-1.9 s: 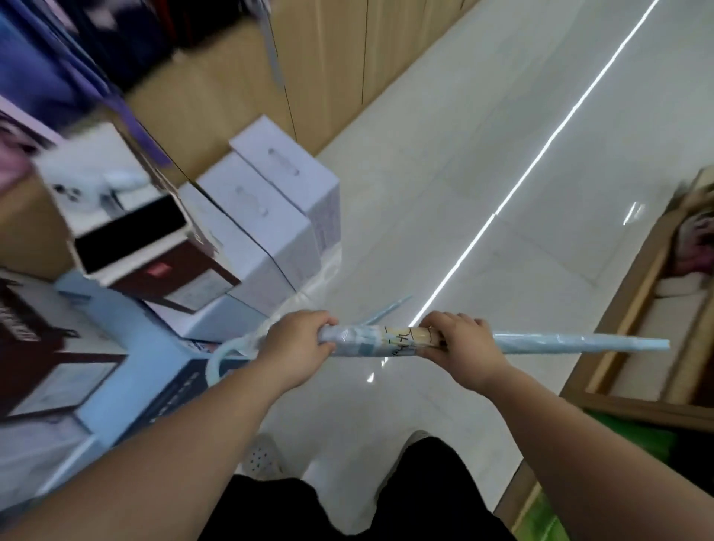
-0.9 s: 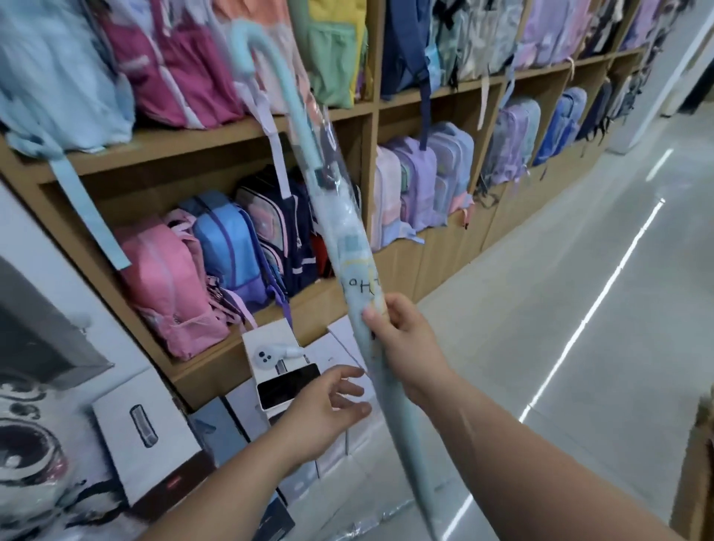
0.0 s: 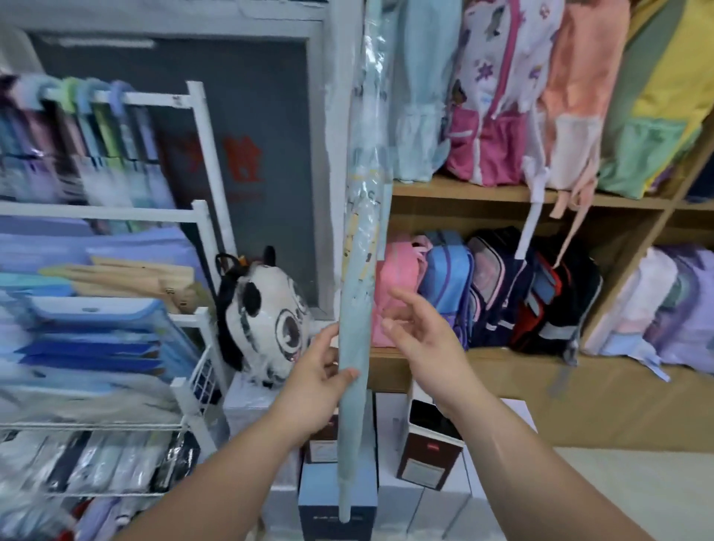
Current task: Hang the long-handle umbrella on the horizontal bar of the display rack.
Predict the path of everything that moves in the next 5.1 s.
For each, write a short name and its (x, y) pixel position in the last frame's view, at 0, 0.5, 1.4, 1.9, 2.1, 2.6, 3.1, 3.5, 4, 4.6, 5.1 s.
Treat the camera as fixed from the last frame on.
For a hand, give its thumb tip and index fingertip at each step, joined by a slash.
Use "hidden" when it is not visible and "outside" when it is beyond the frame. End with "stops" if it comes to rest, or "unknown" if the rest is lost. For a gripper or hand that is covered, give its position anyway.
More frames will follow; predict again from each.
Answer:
light blue long-handle umbrella in plastic sleeve: (361, 229) (119, 29) outside outside outside outside outside outside outside outside (128, 37)
left hand: (355, 369)/(354, 323) (181, 216)/(155, 164) (134, 76)/(113, 6) (98, 17)/outside (95, 1)/outside outside (121, 6)/outside outside (135, 31)/outside (118, 12)/outside (129, 38)/outside
right hand: (381, 319)/(385, 287) (176, 292)/(180, 240) (148, 106)/(146, 53) (106, 36)/outside (102, 18)/outside (115, 1)/outside (135, 40)/outside (141, 57)/outside (125, 4)/outside (139, 55)/outside (125, 9)/outside

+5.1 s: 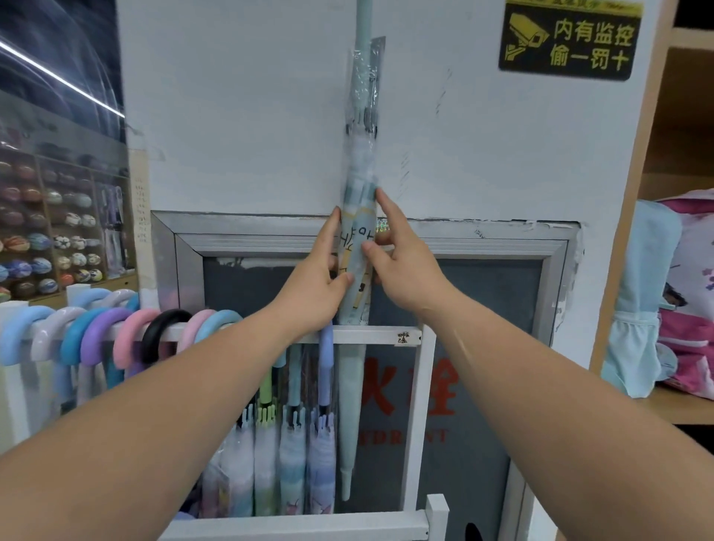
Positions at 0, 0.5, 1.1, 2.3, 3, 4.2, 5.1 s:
light blue long-handle umbrella in plastic sleeve: (356, 268) (357, 317) (356, 363) (357, 464) (363, 508) (325, 513) (401, 539)
left hand: (354, 268)/(337, 203) (352, 247)/(338, 196) (362, 289)/(349, 230) (376, 301)/(373, 248) (378, 378)/(372, 318) (320, 367)/(319, 307) outside/(664, 486)
right hand: (366, 239)/(378, 185) (361, 281)/(378, 211) (364, 260)/(375, 217) (379, 274)/(371, 260) (363, 337)/(364, 318) (326, 350)/(325, 308) outside

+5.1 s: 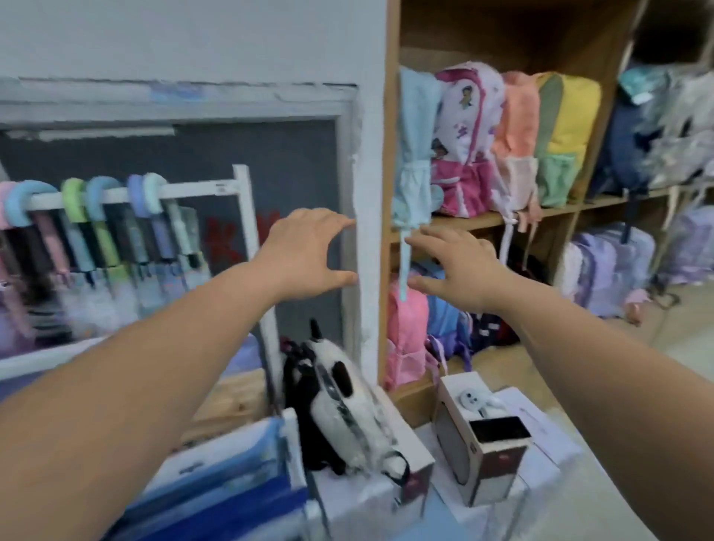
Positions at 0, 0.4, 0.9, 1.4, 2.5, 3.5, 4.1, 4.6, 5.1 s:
light blue long-handle umbrella in plastic sleeve: hidden outside outside outside outside outside outside (658, 430) (538, 332)
left hand: (358, 280)/(351, 221) (582, 404)/(559, 346) (635, 498)/(613, 454) (606, 527)/(581, 497) outside outside outside outside (598, 369)/(582, 353)
right hand: (405, 278)/(406, 234) (655, 415)/(641, 365) (697, 506)/(687, 473) (668, 538)/(657, 516) outside outside outside outside (668, 431)/(655, 404)

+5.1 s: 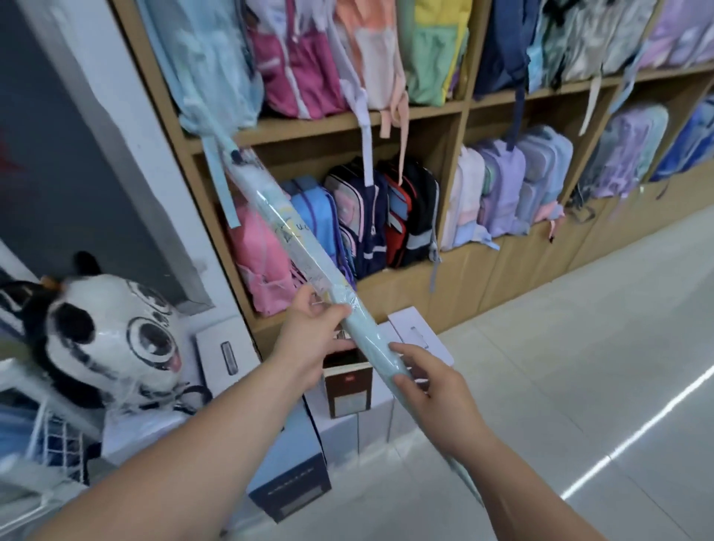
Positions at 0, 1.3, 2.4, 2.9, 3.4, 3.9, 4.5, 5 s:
light blue long-handle umbrella in plastic sleeve: (316, 265) outside hidden hidden hidden outside outside outside
left hand: (347, 310)/(338, 291) outside outside outside outside outside outside outside
right hand: (398, 374)/(387, 347) (1, 196)/outside outside outside outside outside outside outside

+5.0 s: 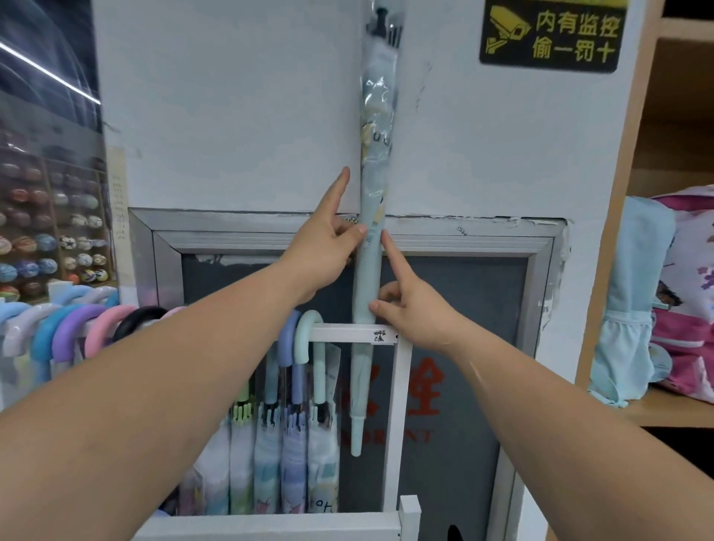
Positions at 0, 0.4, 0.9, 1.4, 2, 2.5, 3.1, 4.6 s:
light blue long-handle umbrella in plastic sleeve: (374, 173) (356, 215) (361, 272) (359, 284) (356, 342) (366, 373) (364, 373) (365, 504)
left hand: (364, 225)/(346, 167) (363, 259)/(339, 192) (359, 249)/(342, 207) (355, 231)/(348, 185) (353, 269)/(353, 233) (352, 146)/(333, 109) (363, 157)/(360, 121) (371, 365)/(365, 315)
right hand: (370, 300)/(384, 227) (368, 245)/(382, 196) (359, 274)/(383, 202) (367, 234)/(380, 193) (361, 285)/(377, 215) (368, 312)/(373, 243) (369, 313)/(371, 249) (371, 342)/(368, 315)

